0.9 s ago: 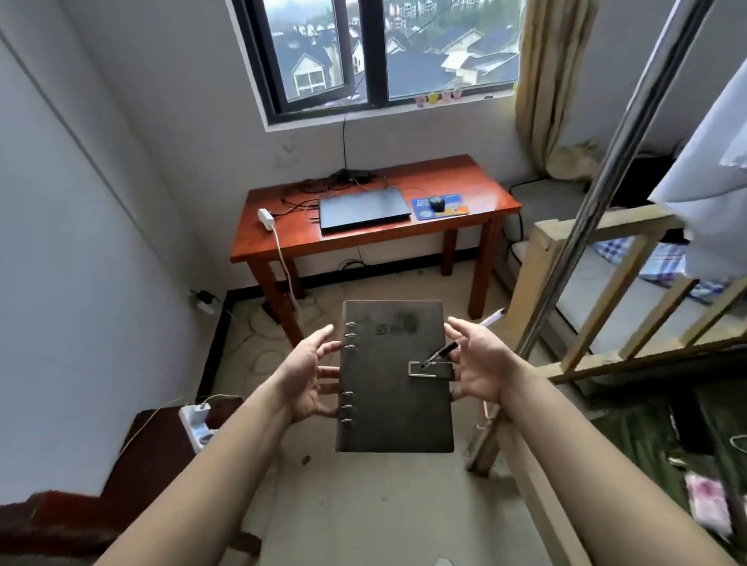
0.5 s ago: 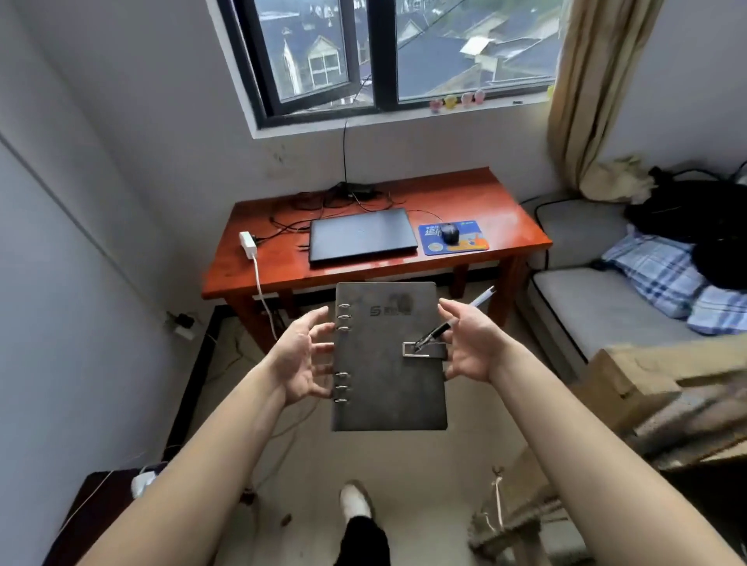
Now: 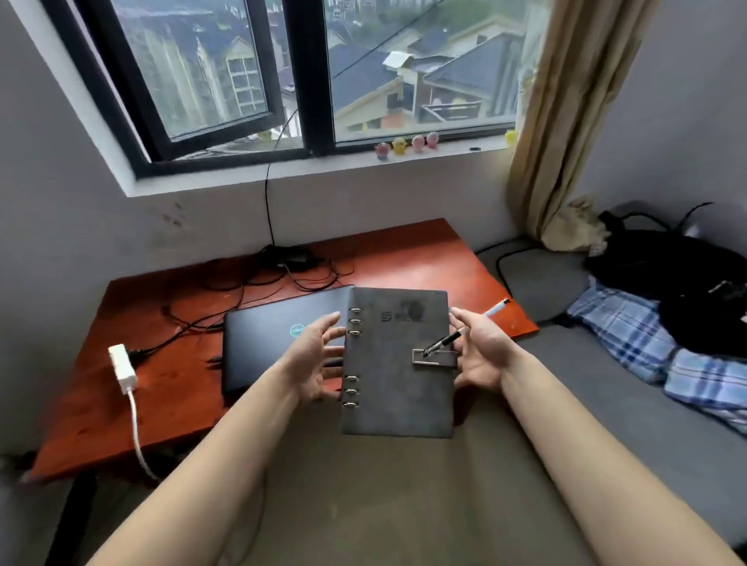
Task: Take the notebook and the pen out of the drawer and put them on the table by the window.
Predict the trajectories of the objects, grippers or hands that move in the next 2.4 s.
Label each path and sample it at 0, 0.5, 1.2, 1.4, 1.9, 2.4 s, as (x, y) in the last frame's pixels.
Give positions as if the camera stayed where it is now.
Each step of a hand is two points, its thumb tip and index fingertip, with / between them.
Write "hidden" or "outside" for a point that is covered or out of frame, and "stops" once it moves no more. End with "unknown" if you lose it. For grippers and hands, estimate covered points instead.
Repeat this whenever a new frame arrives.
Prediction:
gray ring-bound notebook: (398, 362) (424, 264) (428, 269) stops
black and clear pen: (466, 328) (467, 242) (447, 247) (448, 247) (416, 244) (392, 273)
left hand: (338, 317)/(357, 333) (397, 233)/(407, 240) (411, 236)/(420, 248) (408, 237)/(415, 245) (372, 259)/(360, 261) (360, 296)/(349, 284)
right hand: (449, 313)/(426, 321) (459, 233)/(440, 240) (437, 238)/(438, 250) (442, 237)/(442, 249) (408, 253)/(408, 256) (389, 277)/(397, 273)

